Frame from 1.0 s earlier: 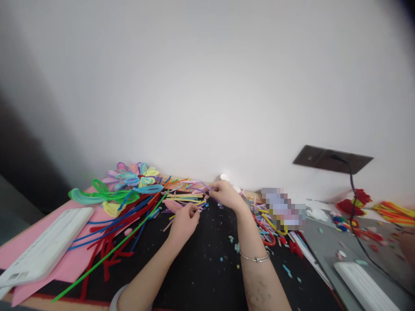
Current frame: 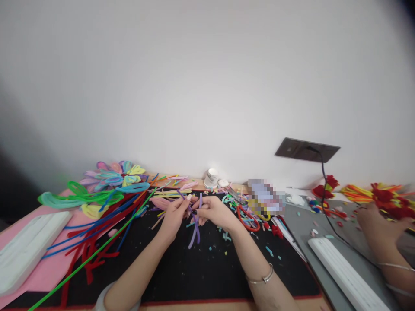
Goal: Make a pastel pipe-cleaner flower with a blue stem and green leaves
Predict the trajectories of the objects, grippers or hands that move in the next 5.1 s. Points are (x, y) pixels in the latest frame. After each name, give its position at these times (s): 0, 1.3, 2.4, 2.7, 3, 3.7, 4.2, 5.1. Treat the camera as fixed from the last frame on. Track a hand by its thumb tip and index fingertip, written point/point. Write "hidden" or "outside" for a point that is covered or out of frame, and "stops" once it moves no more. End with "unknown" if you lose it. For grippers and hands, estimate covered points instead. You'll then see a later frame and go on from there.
bunch of purple pipe cleaners: (196, 220) (198, 228) (199, 236) (203, 238) (203, 237) (205, 237) (202, 222) (197, 208)
left hand: (191, 196)/(195, 200) (207, 219)/(202, 218) (210, 226)/(205, 234) (212, 231)/(210, 240) (211, 230)/(209, 237) (212, 230)/(210, 238) (204, 216)/(205, 216) (195, 207)/(199, 203)
right hand: (196, 213)/(193, 210) (207, 213)/(211, 215) (207, 214)/(209, 217) (210, 211)/(213, 214) (212, 208)/(214, 212) (211, 209)/(214, 213) (210, 211)/(210, 212) (207, 216)/(209, 218)

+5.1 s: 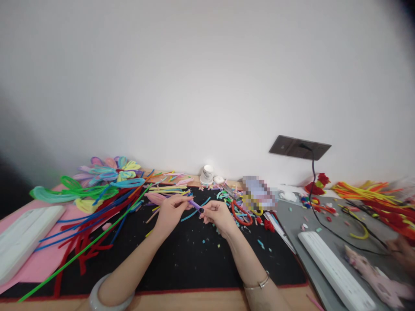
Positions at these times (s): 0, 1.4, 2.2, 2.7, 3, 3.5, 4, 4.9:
bunch of purple pipe cleaners: (191, 202) (192, 201) (193, 203) (193, 202) (193, 204) (195, 210) (193, 205) (193, 203)
right hand: (201, 210)/(203, 212) (199, 212)/(200, 218) (200, 213)/(205, 222) (200, 212)/(207, 216) (203, 210)/(205, 215) (199, 211)/(196, 220) (201, 210)/(202, 221) (200, 210)/(203, 216)

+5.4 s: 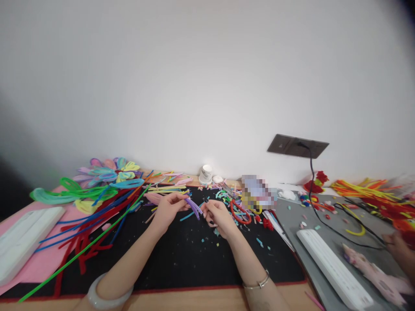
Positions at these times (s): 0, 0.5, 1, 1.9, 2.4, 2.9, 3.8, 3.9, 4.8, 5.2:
bunch of purple pipe cleaners: (192, 205) (195, 215) (195, 211) (194, 211) (195, 210) (195, 209) (194, 209) (194, 208) (194, 211) (193, 213)
left hand: (190, 199)/(188, 198) (192, 207)/(194, 207) (192, 208)/(193, 205) (194, 206)/(193, 206) (192, 204)/(191, 204) (189, 203)/(190, 206) (188, 203)/(189, 206) (189, 203)/(189, 206) (194, 203)/(191, 207) (193, 205)/(186, 211)
right hand: (204, 201)/(202, 210) (196, 213)/(192, 222) (196, 213)/(192, 218) (196, 218)/(197, 223) (197, 216)/(200, 220) (196, 216)/(198, 220) (196, 213)/(194, 220) (196, 212)/(195, 221) (200, 217)/(202, 225) (200, 218)/(203, 226)

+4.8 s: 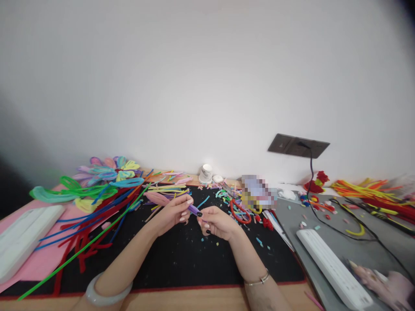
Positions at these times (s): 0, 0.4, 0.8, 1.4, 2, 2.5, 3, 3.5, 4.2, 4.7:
bunch of purple pipe cleaners: (194, 210) (193, 212) (193, 212) (194, 208) (194, 212) (183, 200) (182, 194) (188, 198) hidden hidden
short light blue pipe cleaner: (198, 206) (198, 206) (198, 206) (198, 206) (198, 206) (194, 215) (195, 198) (193, 200) (192, 207) (192, 200)
left hand: (193, 202)/(191, 206) (192, 204)/(186, 210) (191, 203)/(186, 207) (191, 201)/(189, 206) (197, 206)/(196, 210) (189, 194)/(187, 198) (186, 195)/(182, 201) (189, 201)/(186, 210) (188, 197)/(189, 204) (191, 201)/(190, 210)
right hand: (199, 217)/(202, 224) (199, 218)/(202, 225) (200, 216)/(203, 224) (200, 214)/(204, 220) (197, 214)/(198, 223) (202, 214)/(198, 213) (206, 204)/(201, 203) (203, 206)/(199, 205) (198, 210)/(197, 206) (197, 211)/(194, 217)

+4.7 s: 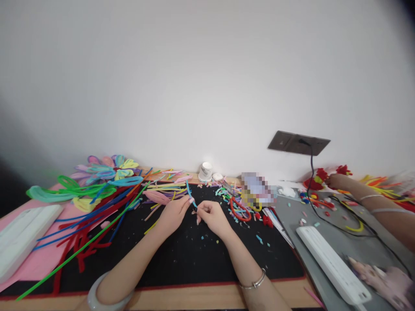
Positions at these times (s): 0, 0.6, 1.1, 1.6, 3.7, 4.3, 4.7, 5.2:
short light blue pipe cleaner: (192, 199) (200, 208) (203, 215) (204, 207) (205, 200) stops
left hand: (191, 200)/(190, 209) (197, 210)/(194, 221) (199, 220)/(194, 229) (197, 211)/(194, 221) unknown
right hand: (197, 209)/(194, 215) (207, 198)/(209, 202) (203, 204)/(202, 204) (210, 197)/(212, 199) (214, 196)/(216, 198) (209, 197)/(207, 199) (208, 197)/(209, 202) (208, 197)/(209, 203)

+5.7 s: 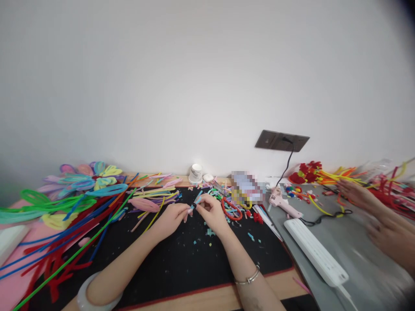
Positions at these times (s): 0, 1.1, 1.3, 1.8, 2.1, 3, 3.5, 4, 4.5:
bunch of purple pipe cleaners: hidden hidden hidden (176, 226) (181, 224) (184, 218) (182, 221) (183, 217) (190, 214)
short light blue pipe cleaner: (196, 202) (193, 201) (194, 201) (199, 208) (199, 204) (198, 198) (200, 198) (191, 191) (184, 191)
left hand: (190, 209)/(189, 220) (188, 206)/(186, 217) (189, 206)/(189, 215) (190, 215)/(189, 223) (194, 211)/(192, 221) (194, 205)/(195, 213) (193, 206)/(194, 216) (190, 202)/(193, 203) (189, 202)/(187, 205)
right hand: (197, 205)/(196, 207) (201, 200)/(196, 205) (201, 203)/(194, 203) (189, 215)/(194, 214) (192, 208)/(196, 218) (197, 201)/(196, 206) (197, 203)/(196, 202) (199, 199)/(201, 191) (194, 210)/(191, 209)

